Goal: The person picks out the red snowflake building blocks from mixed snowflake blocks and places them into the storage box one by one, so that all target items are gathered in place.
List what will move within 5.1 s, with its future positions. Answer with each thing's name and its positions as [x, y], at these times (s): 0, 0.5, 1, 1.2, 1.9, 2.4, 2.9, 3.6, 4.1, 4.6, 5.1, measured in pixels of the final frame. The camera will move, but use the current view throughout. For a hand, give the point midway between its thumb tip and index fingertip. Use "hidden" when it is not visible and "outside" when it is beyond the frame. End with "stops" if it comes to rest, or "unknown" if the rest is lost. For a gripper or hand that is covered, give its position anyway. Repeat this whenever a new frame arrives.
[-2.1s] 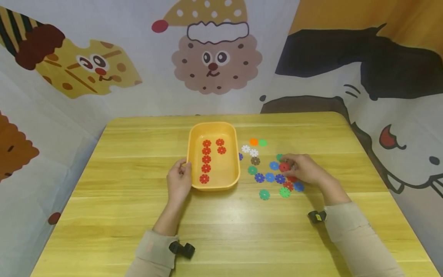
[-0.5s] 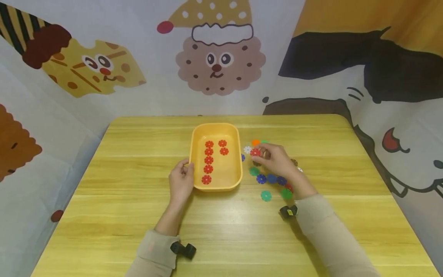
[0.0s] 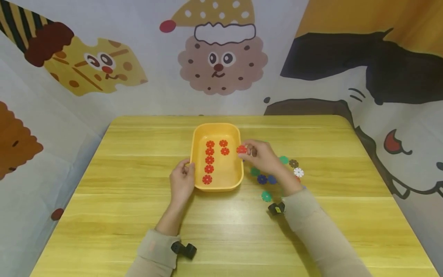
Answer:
red snowflake block: [242, 150] [232, 148] [226, 151] [227, 160] stops
right hand: [240, 150] [230, 150] [225, 152] [224, 151] [241, 150] [253, 154] [266, 159] [276, 163] [286, 170] [293, 175] [293, 180]

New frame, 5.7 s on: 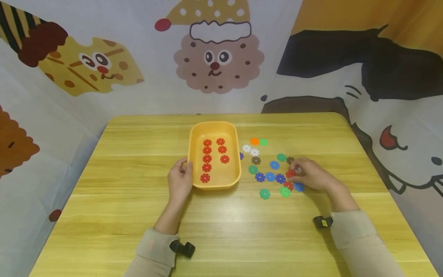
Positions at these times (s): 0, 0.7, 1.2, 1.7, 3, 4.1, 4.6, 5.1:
red snowflake block: [291, 174] [291, 174] [291, 173] [286, 169] [243, 157] [225, 167] stops
right hand: [292, 177] [292, 177] [290, 176] [284, 172] [241, 159] [224, 159] [238, 155] [249, 156]

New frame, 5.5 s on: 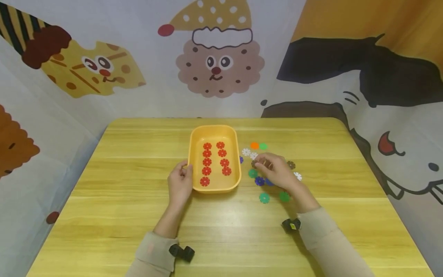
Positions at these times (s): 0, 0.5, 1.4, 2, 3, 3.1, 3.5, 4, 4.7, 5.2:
red snowflake block: [289, 190] [289, 190] [289, 190] [288, 186] [289, 181] [289, 181] [282, 175] [271, 170] [240, 166] [227, 168]
right hand: [257, 164] [265, 167] [283, 185] [287, 185] [289, 185] [288, 186] [281, 178] [269, 171] [239, 169] [225, 169]

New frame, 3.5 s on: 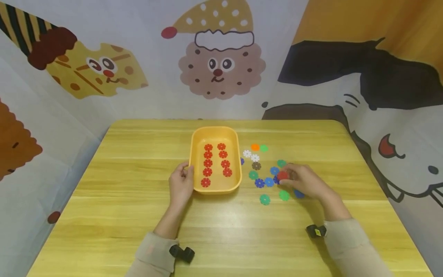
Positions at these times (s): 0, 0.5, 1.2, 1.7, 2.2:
red snowflake block: [282, 176] [271, 171] [241, 166] [228, 168] [223, 180]
right hand: [281, 179] [270, 172] [239, 169] [226, 170] [223, 172]

